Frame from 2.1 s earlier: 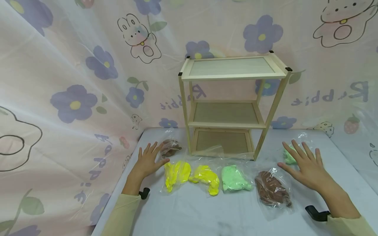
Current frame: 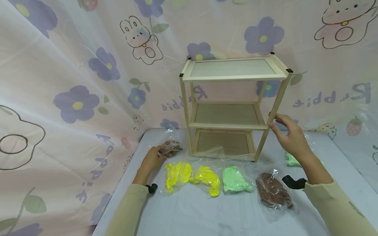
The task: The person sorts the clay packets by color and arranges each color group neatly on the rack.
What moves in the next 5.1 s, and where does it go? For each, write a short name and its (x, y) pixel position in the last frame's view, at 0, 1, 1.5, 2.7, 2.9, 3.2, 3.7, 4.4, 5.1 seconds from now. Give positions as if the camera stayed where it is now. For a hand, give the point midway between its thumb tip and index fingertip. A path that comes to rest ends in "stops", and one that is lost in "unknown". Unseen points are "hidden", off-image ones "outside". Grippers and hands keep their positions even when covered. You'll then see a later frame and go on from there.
small brown clay packet: (171, 148) (171, 149) (167, 142) (162, 105) (161, 98) (162, 89) (168, 73) (186, 60) (201, 59)
left hand: (166, 154) (164, 155) (158, 148) (149, 115) (148, 108) (148, 98) (152, 84) (168, 68) (185, 62)

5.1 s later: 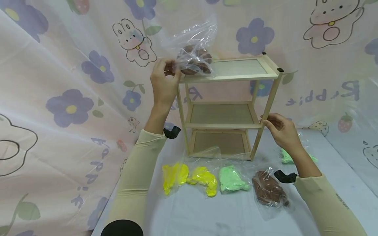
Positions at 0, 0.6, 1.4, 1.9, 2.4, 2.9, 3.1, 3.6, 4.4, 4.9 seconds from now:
small brown clay packet: (194, 60) (201, 64) (206, 68) stops
left hand: (179, 63) (188, 65) (192, 66) (191, 65) (186, 69) (177, 78) (176, 85) (180, 102) (186, 117) (186, 117)
right hand: (265, 119) (265, 119) (265, 119) (265, 119) (265, 119) (265, 119) (265, 119) (266, 119) (266, 126) (271, 141)

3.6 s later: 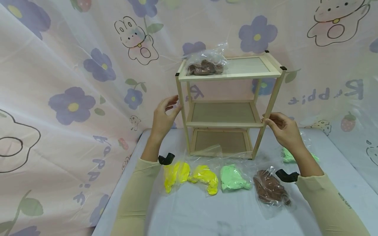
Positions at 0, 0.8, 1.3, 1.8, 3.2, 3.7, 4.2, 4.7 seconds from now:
left hand: (182, 101) (187, 116) stops
right hand: (268, 118) (268, 125) (273, 140) (277, 158) (289, 197) stops

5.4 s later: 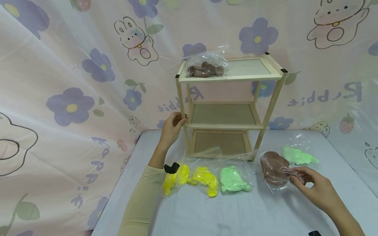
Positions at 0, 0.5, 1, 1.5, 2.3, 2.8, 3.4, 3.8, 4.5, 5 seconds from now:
large brown clay packet: (276, 168) (282, 154) (283, 136) (277, 109) (267, 62) (258, 52) (250, 60) (249, 64) stops
right hand: (295, 177) (305, 165) (309, 146) unknown

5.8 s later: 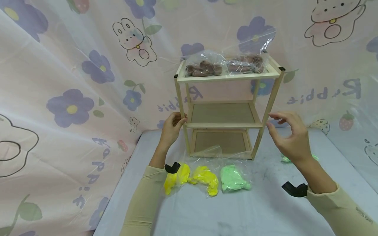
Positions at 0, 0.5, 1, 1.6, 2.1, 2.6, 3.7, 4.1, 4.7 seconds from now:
green clay packet: (234, 178) (234, 178) (234, 178) (233, 178) (233, 178) (233, 178) (237, 174) (238, 172) (240, 164)
right hand: (272, 121) (260, 149) (251, 177) (246, 187) (245, 188) (246, 187) (252, 178) (254, 176) (259, 170)

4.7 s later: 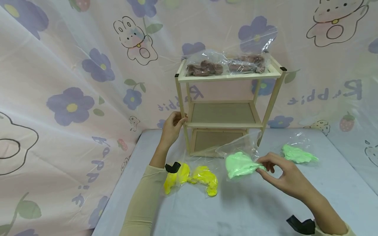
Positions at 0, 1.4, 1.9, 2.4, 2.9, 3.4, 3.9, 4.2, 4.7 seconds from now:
green clay packet: (240, 165) (219, 126) (212, 116) (207, 113) stops
right hand: (260, 171) (238, 135) (229, 125) (222, 120) (218, 118) (216, 118) (216, 118) (217, 117) (226, 121)

